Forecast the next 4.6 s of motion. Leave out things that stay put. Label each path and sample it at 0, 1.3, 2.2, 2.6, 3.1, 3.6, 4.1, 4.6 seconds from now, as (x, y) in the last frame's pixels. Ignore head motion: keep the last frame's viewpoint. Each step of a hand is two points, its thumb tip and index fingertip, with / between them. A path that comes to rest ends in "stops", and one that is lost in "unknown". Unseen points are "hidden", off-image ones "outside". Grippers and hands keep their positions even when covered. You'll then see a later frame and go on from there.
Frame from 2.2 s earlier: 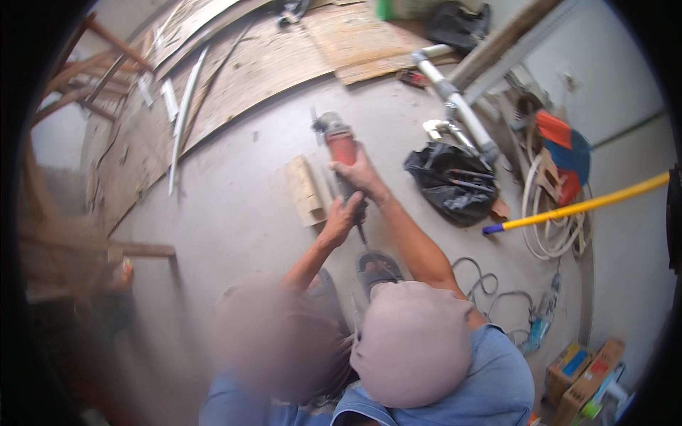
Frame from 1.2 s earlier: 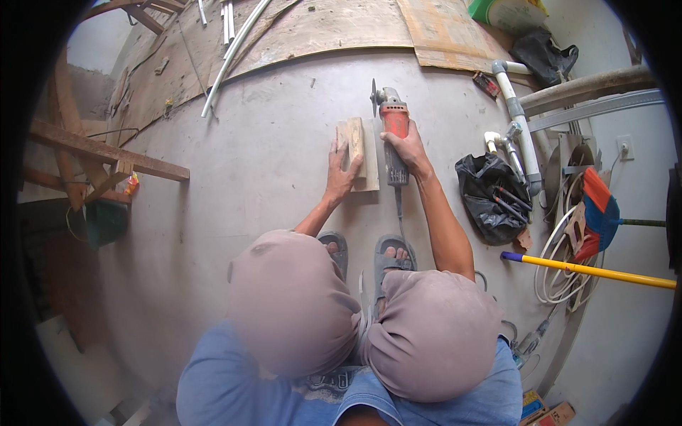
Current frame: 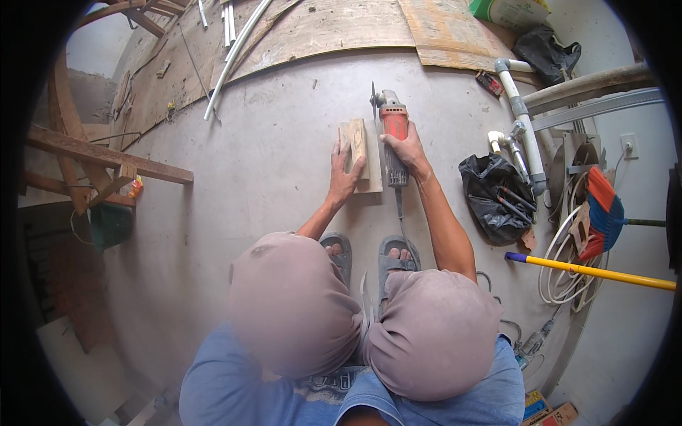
right hand: (382, 136)/(396, 124) (381, 135)/(396, 123) (380, 140)/(396, 128) (389, 130)/(403, 117) (391, 140)/(404, 125) (386, 150)/(400, 133) stops

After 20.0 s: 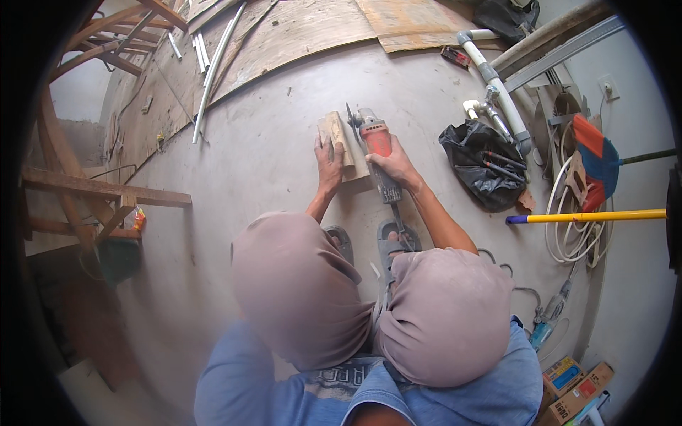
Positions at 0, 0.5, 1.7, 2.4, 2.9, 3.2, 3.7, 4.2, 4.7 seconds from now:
red and black angle grinder: (378, 145) (376, 146) hidden (380, 152) (381, 153) (381, 155) (383, 156) (384, 160) (385, 161)

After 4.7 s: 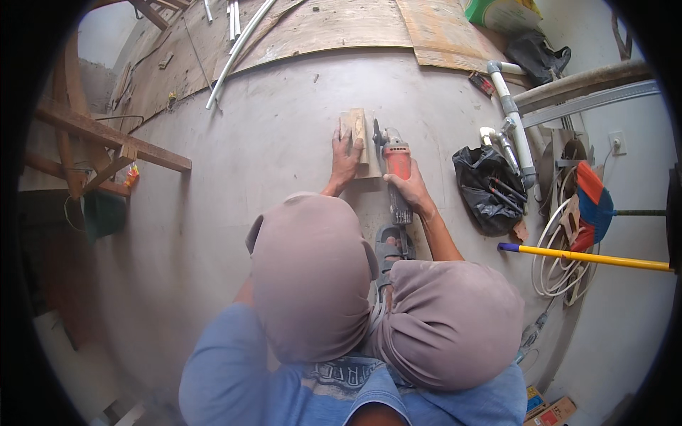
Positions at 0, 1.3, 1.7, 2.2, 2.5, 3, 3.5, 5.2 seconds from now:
red and black angle grinder: (397, 167) (400, 173) (400, 175) (402, 176) (399, 178) (401, 180) (401, 181) (406, 193)
right hand: (386, 176)/(398, 160) (388, 182)/(401, 168) (389, 184)/(401, 169) (389, 186)/(402, 170) (389, 187)/(401, 171) (390, 189)/(401, 173) (390, 192)/(402, 175) (394, 201)/(406, 184)

